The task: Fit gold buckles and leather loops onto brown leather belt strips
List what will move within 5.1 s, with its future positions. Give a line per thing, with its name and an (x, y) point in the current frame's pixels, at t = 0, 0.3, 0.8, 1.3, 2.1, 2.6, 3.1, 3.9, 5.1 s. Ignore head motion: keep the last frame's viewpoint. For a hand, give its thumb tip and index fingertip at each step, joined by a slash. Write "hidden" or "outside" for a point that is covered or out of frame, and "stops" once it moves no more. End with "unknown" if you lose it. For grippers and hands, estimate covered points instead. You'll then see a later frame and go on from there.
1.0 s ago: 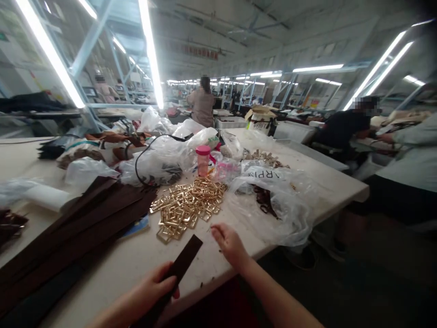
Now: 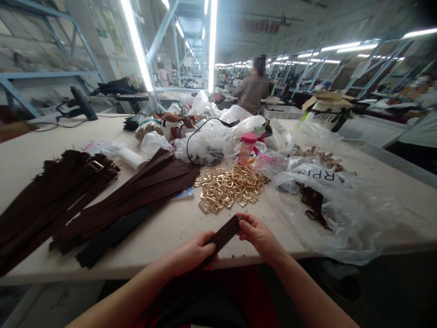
brown leather belt strip: (215, 243) (212, 246) (209, 256) (213, 239) (204, 242) (199, 241) (206, 244) (202, 259) (198, 260)
small brown leather loop: (238, 219) (226, 225) (216, 246) (215, 242) hidden hidden hidden hidden hidden
gold buckle: hidden hidden hidden hidden (240, 212) (232, 212) (227, 228) (224, 244) (201, 250)
left hand: (221, 250)/(222, 248) (218, 242)/(218, 251) (217, 253)/(218, 267) (215, 237)/(218, 232) (211, 236)/(209, 245) (205, 239)/(206, 241) (208, 243)/(210, 249) (206, 257)/(205, 265) (208, 253)/(209, 262)
right hand: (239, 224)/(236, 218) (226, 231)/(225, 226) (217, 248)/(219, 246) (219, 237)/(214, 239) (242, 217)/(245, 213) (234, 214)/(233, 208) (228, 222)/(217, 220) (220, 227)/(213, 223) (208, 250)/(205, 243)

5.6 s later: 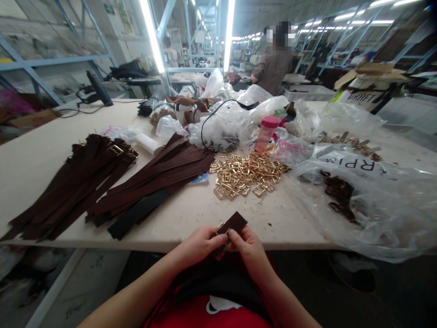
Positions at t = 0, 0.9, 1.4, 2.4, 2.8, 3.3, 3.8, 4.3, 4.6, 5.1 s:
brown leather belt strip: (218, 242) (216, 247) (223, 237) (226, 235) (228, 227) (230, 223) (226, 228) (222, 224) (224, 228) (218, 232)
gold buckle: (224, 234) (219, 235) (221, 232) (225, 234) (228, 226) (227, 220) (225, 226) stops
small brown leather loop: hidden hidden hidden hidden hidden (337, 198) (334, 192) (236, 215) (232, 222) (227, 222)
left hand: (231, 236)/(228, 248) (225, 237)/(223, 243) (226, 238)/(226, 242) (230, 239)/(225, 242) (232, 228)/(228, 212) (239, 225)/(235, 226) (236, 228)/(233, 230) (227, 223)/(226, 228) (230, 226)/(227, 232) (222, 227)/(224, 212)
right hand: (230, 230)/(227, 230) (228, 233)/(226, 228) (235, 227)/(230, 228) (234, 233)/(231, 230) (238, 231)/(229, 230) (339, 196)/(336, 195) (332, 195)/(330, 197) (239, 216)/(240, 222) (234, 218)/(232, 214) (234, 222)/(229, 225)

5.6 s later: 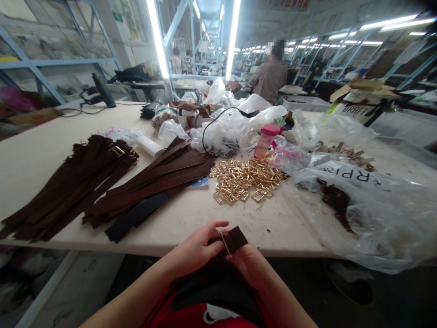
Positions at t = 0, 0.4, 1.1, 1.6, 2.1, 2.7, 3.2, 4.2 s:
brown leather belt strip: (222, 248) (221, 257) (217, 262) (216, 267) (212, 272) (211, 277) (208, 274) (215, 223)
gold buckle: (225, 241) (226, 239) (237, 238) (240, 241) (243, 243) (244, 254) (247, 253) (265, 222)
left hand: (225, 243)/(230, 224) (227, 246)/(227, 237) (228, 257)/(230, 253) (231, 253)/(233, 241) (232, 255)/(227, 257) (228, 266)/(230, 263) (224, 266)/(224, 270) (189, 183)/(189, 178)
right hand: (226, 234)/(218, 235) (230, 239)/(223, 247) (237, 240)/(236, 247) (235, 250)/(221, 236) (226, 244)/(226, 242) (230, 253)/(229, 252) (234, 246)/(227, 248) (263, 217)/(269, 210)

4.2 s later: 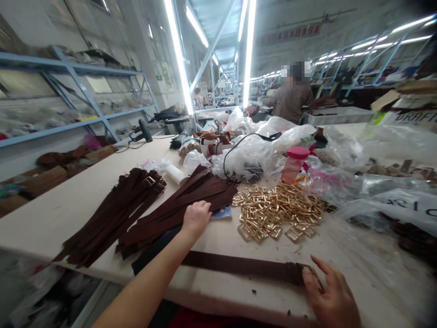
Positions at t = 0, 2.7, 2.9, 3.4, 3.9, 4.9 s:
brown leather belt strip: (242, 266) (226, 267) stops
brown leather belt strip: hidden hidden (260, 318) (241, 310) (242, 296) (243, 282)
small brown leather loop: hidden (380, 236) (372, 239) (275, 270) (265, 268) hidden
right hand: (309, 274)/(315, 260) (388, 239)/(385, 240) (365, 248)/(356, 243) (283, 271)/(277, 274) (269, 276)/(269, 264) (288, 254)/(286, 248)

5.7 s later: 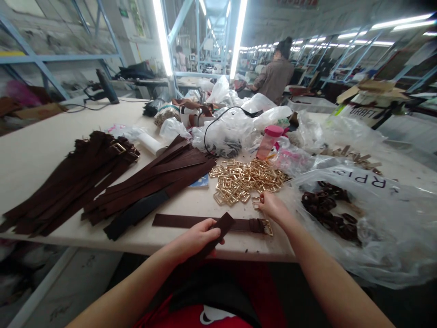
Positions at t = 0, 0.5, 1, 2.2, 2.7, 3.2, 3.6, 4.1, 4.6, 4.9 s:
brown leather belt strip: (213, 236) (212, 240) (219, 244) (203, 255) (211, 242) (209, 244) (214, 248) (224, 241) (234, 243) (228, 234)
gold buckle: (258, 201) (254, 211) (233, 226) (222, 231) (226, 226) (214, 234) (214, 243) (224, 237) (234, 244) (229, 234)
small brown leather loop: hidden hidden hidden hidden hidden hidden hidden hidden (311, 203) (333, 200)
left hand: (222, 232)/(222, 233) (222, 237)/(222, 238) (227, 245)/(227, 245) (214, 255)/(216, 253) (215, 247)/(218, 245) (221, 236)/(217, 243) (220, 249)/(218, 257) (231, 247)/(226, 237) (244, 243)/(236, 246) (239, 232)/(231, 237)
right hand: (260, 203)/(261, 200) (254, 212)/(249, 208) (237, 225)/(230, 217) (226, 231)/(224, 221) (228, 225)/(228, 222) (229, 226)/(225, 231) (223, 241)/(226, 243) (237, 244)/(229, 246) (316, 201)/(323, 207) (334, 196)/(328, 202)

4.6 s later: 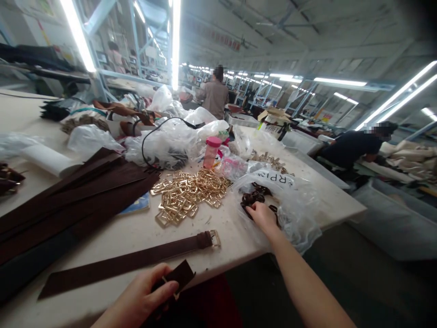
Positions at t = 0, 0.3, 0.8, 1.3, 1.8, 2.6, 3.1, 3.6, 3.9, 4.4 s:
brown leather belt strip: (169, 285) (161, 277) (136, 294) (134, 295) (137, 296) (134, 298) (115, 323) (123, 319) outside outside
gold buckle: (170, 287) (162, 276) (139, 291) (131, 298) (134, 294) (140, 289) (140, 293) (142, 290) (145, 300) (154, 302)
small brown leather loop: (247, 208) (258, 204) (169, 268) (150, 280) (147, 279) (152, 271) (147, 272) (148, 280) hidden hidden
left hand: (180, 281)/(174, 287) (173, 271)/(166, 279) (151, 283)/(148, 288) (146, 296)/(145, 301) (146, 297)/(149, 296) (146, 284)/(145, 285) (139, 284)/(141, 288) (139, 300)/(152, 270) (140, 319)/(154, 277) (150, 318)/(151, 301)
right hand: (250, 205)/(255, 210) (258, 201)/(256, 205) (175, 253)/(170, 266) (150, 280)/(156, 273) (144, 291)/(150, 281) (163, 262)/(162, 258) (151, 262)/(151, 250) (167, 259)/(156, 264) (148, 297)/(141, 292) (145, 323)/(153, 318)

